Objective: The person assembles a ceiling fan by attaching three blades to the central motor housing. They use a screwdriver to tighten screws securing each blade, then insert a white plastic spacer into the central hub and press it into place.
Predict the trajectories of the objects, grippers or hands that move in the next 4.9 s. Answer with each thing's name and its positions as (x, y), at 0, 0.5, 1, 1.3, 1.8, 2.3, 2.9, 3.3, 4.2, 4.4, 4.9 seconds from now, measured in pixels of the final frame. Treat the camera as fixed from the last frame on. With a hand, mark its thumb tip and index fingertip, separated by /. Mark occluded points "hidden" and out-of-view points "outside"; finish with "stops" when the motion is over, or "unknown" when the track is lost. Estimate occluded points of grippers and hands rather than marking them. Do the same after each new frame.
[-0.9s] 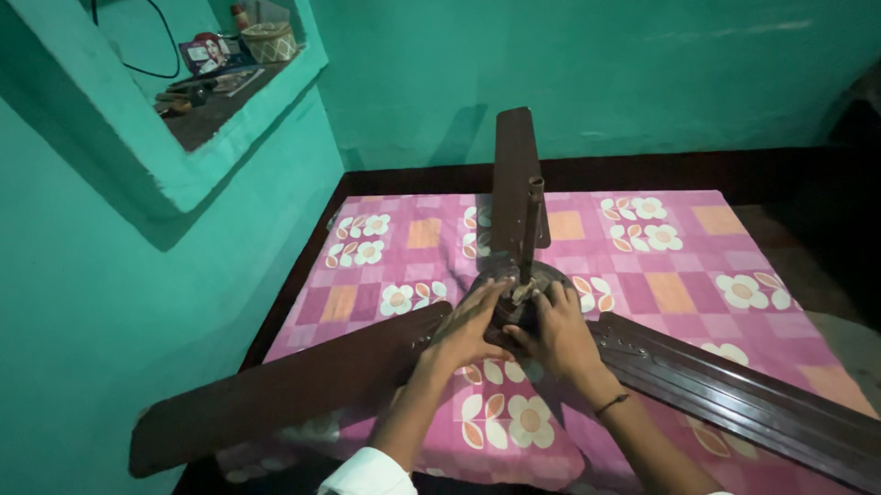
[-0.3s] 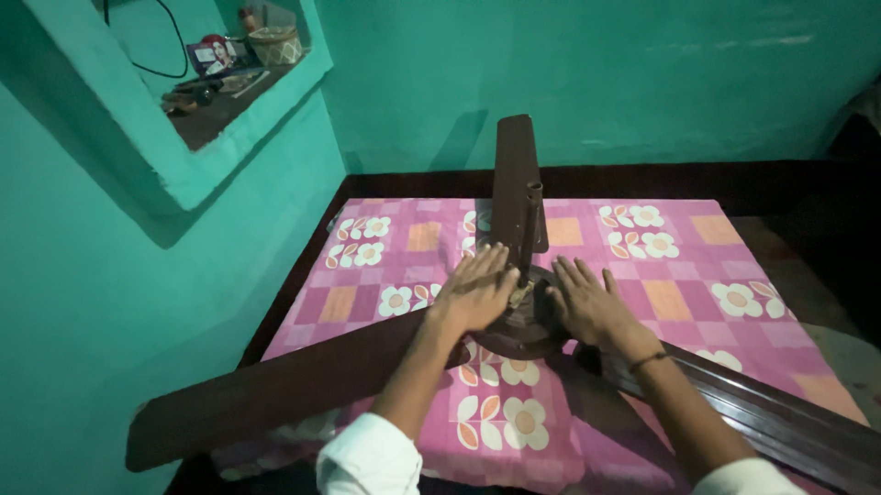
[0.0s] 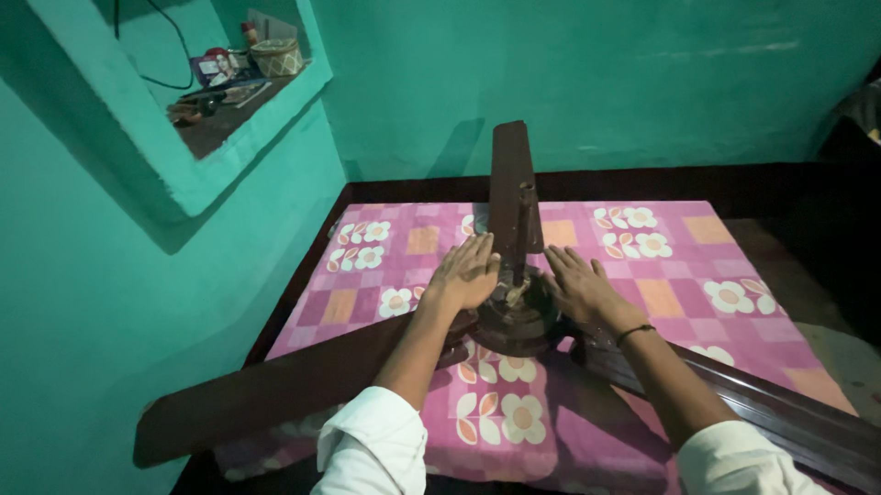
left hand: (494, 257)/(485, 235) (466, 267)/(453, 246) (442, 268)/(432, 249) (480, 276)/(469, 252) (490, 272)/(481, 250) (497, 278)/(491, 255) (497, 266)/(494, 252) (442, 217)/(480, 247) (422, 222)/(468, 211) (430, 210)/(467, 205) (507, 219)/(472, 196)
right hand: (546, 278)/(551, 249) (533, 249)/(531, 227) unknown

